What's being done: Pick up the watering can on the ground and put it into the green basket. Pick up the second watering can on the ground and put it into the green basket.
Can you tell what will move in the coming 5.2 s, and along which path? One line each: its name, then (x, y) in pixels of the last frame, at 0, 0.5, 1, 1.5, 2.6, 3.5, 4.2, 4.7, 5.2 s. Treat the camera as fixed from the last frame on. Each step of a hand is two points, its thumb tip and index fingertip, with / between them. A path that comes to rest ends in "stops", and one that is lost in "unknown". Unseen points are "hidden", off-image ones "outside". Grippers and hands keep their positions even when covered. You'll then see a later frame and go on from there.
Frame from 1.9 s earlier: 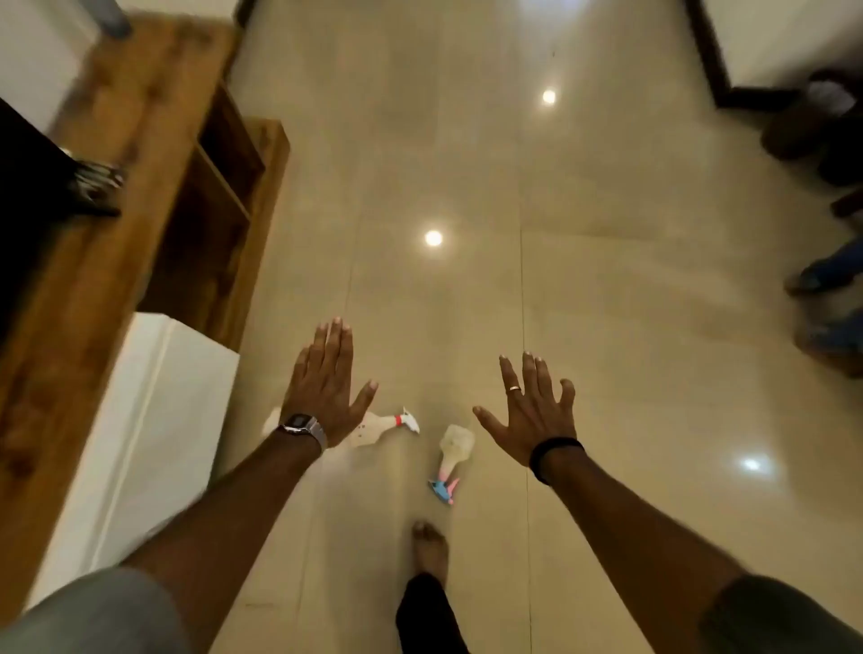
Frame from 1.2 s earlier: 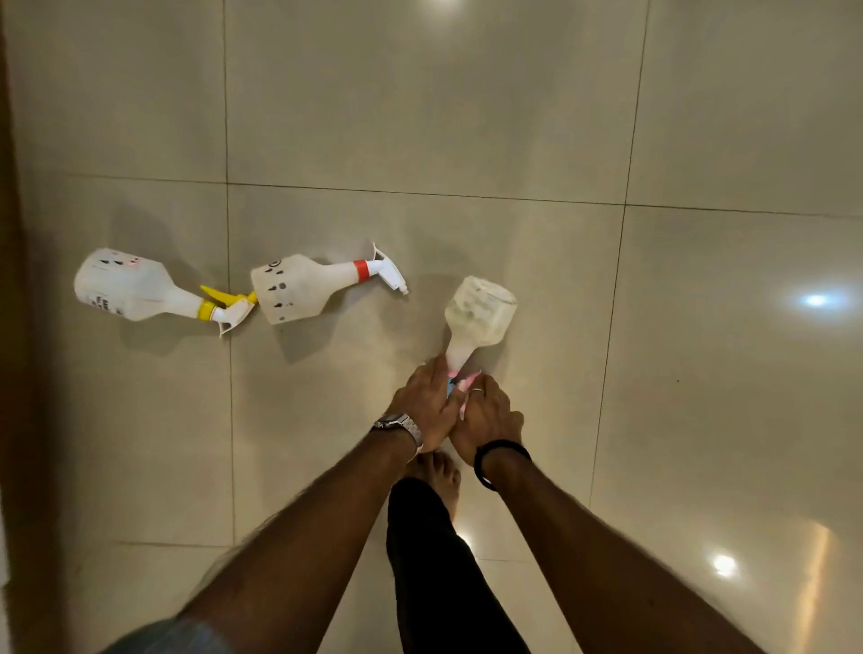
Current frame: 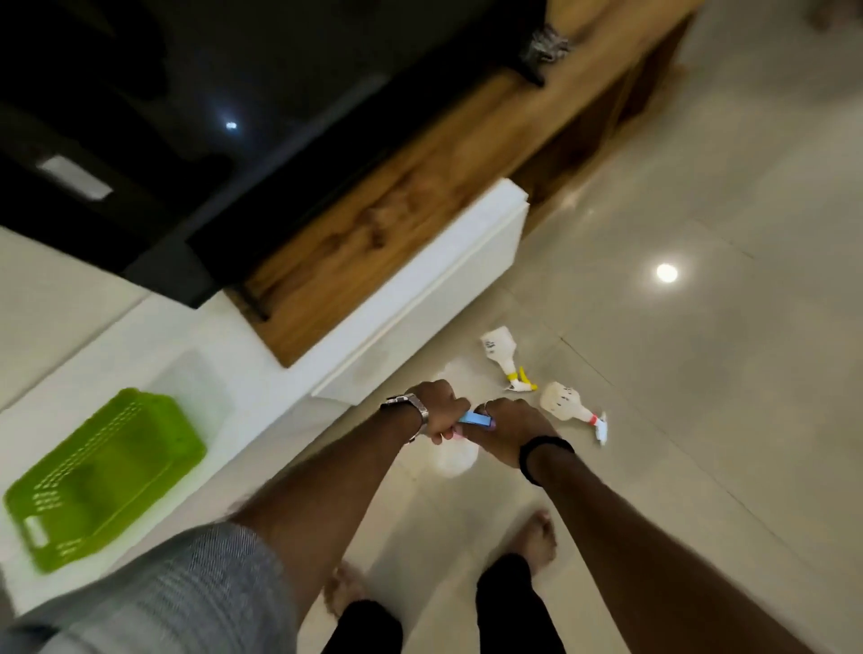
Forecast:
spray bottle with blue and pink nozzle: (456, 446) (7, 477) outside (5, 516) hidden hidden hidden (60, 490) (60, 490)
spray bottle with white nozzle and red collar: (568, 405) (568, 405) (568, 405) (568, 405) (568, 405) (570, 406) (577, 383) (439, 350) (150, 420)
left hand: (456, 401)/(445, 434) outside outside outside (410, 368)/(385, 320) (561, 421)/(574, 385) (567, 411)/(560, 364) (456, 379)/(417, 334) (198, 436)/(124, 422)
right hand: (444, 427)/(470, 437) outside outside outside (454, 376)/(482, 329) (591, 430)/(615, 406) (627, 374)/(621, 370) (459, 322)/(460, 319) (124, 397)/(133, 380)

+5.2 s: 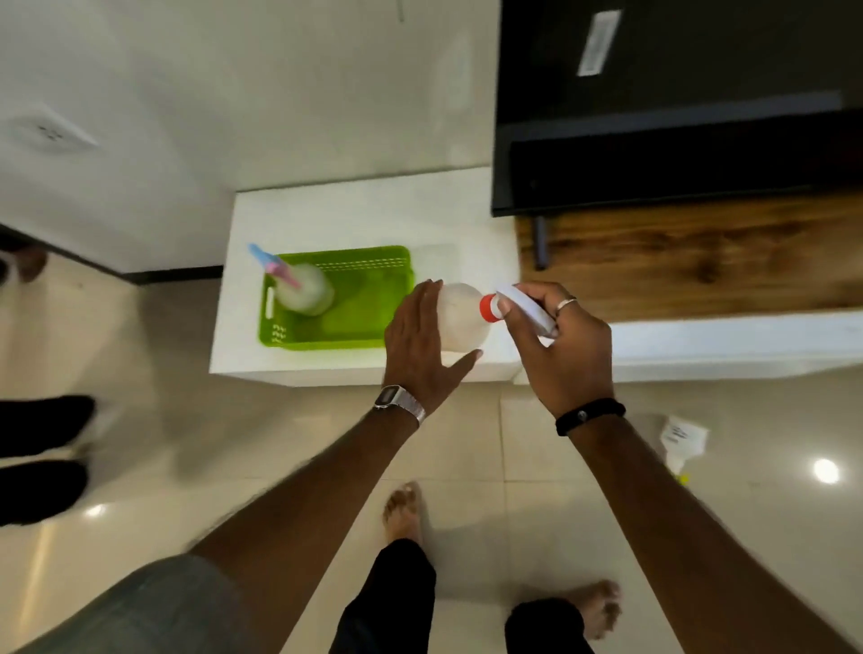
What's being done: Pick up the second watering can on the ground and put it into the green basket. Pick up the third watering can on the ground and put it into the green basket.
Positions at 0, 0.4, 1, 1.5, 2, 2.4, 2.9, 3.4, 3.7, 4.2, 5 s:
spray bottle with white nozzle and red collar: (465, 314) (339, 267) (341, 281) (348, 280) stops
spray bottle with yellow collar and trigger: (681, 445) (681, 445) (681, 445) (681, 445) (681, 445) (681, 445) (681, 445) (696, 457) (721, 453) (708, 445) (407, 324)
left hand: (471, 350)/(423, 290) (330, 361)/(302, 308) (310, 356)/(287, 312) (395, 431)/(373, 374) (651, 469)/(632, 409) (732, 494)/(731, 440) (692, 456)/(701, 416) (714, 472)/(692, 432) (753, 453)/(717, 417) (715, 415)/(689, 411) (368, 357)/(382, 380)
right hand: (501, 295)/(509, 281) (327, 245)/(339, 236) (311, 258)/(335, 227) (451, 349)/(495, 305) (723, 500)/(767, 465) (763, 545)/(805, 516) (695, 485)/(727, 469) (712, 488)/(739, 464) (748, 509)/(766, 458) (785, 470)/(762, 441) (395, 279)/(403, 254)

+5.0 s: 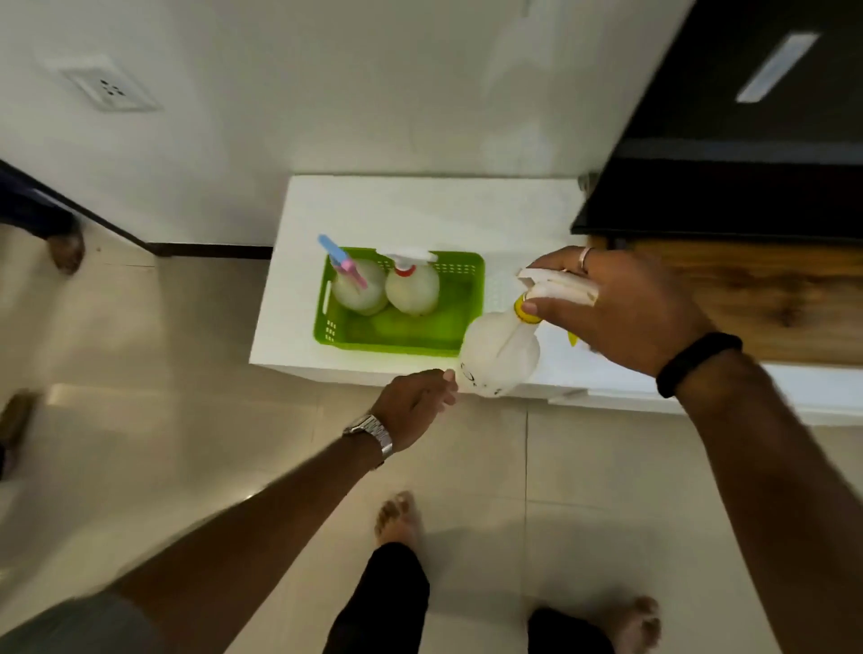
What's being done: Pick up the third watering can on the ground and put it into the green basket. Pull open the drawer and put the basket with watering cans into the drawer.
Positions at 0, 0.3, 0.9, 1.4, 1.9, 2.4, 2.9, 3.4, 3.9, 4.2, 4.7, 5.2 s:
spray bottle with yellow collar and trigger: (504, 345) (429, 309) (442, 323) stops
white drawer: (405, 384) (405, 384) (405, 384) (405, 384) (408, 388) (423, 393) (418, 415) (411, 459) (399, 484) (397, 490) (368, 488) (368, 488)
left hand: (443, 372)/(451, 396) (362, 365)/(367, 341) (380, 399)/(374, 341) (276, 368)/(249, 369) (269, 369)/(265, 366) (387, 436)/(369, 387) (396, 490)/(367, 424) (384, 591)/(357, 508) (370, 648)/(350, 561) outside/(344, 583) (325, 483)/(301, 437) (317, 316)/(322, 332)
right hand: (518, 300)/(522, 272) (430, 284)/(446, 262) (439, 306)/(449, 294) (442, 325)/(491, 271) (459, 338)/(524, 297) (434, 451)/(459, 400) (406, 491)/(438, 431) (392, 589)/(430, 518) (382, 643)/(426, 571) outside/(424, 595) (423, 510)/(463, 467) (486, 326)/(476, 330)

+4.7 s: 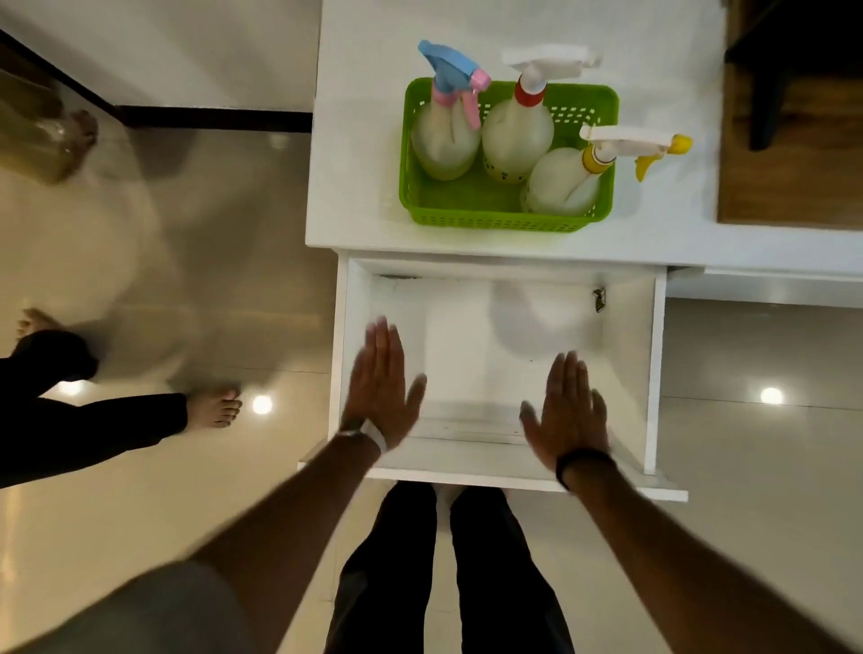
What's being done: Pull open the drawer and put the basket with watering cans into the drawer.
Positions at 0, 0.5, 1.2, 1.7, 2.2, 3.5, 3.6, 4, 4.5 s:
spray bottle with blue and pink nozzle: (446, 131) (446, 131) (431, 255) (408, 360) (393, 370) (389, 353) (392, 334) (397, 276) hidden
spray bottle with white nozzle and red collar: (519, 131) (519, 131) (504, 263) (462, 363) (440, 370) (434, 359) (435, 340) (441, 277) hidden
spray bottle with yellow collar and trigger: (568, 178) (568, 178) (553, 316) (501, 405) (475, 405) (465, 392) (466, 373) (471, 309) hidden
green plastic basket: (508, 155) (507, 154) (493, 281) (455, 381) (432, 387) (426, 373) (428, 354) (431, 294) hidden
white drawer: (494, 376) (494, 376) (494, 376) (494, 376) (494, 376) (494, 376) (488, 345) (496, 296) (501, 258)
left hand: (421, 373)/(385, 325) (400, 174)/(406, 196) (391, 310)/(401, 309) (378, 402)/(388, 403) (368, 390)/(369, 395) (384, 439)/(411, 372) (386, 423)/(409, 351) (395, 366)/(408, 272) (389, 261)/(419, 199)
right hand: (528, 396)/(568, 352) (613, 184)/(594, 192) (587, 333)/(577, 331) (516, 419)/(517, 399) (502, 420)/(500, 405) (517, 462)/(517, 380) (520, 443)/(518, 363) (526, 369)/(523, 288) (530, 280)/(547, 212)

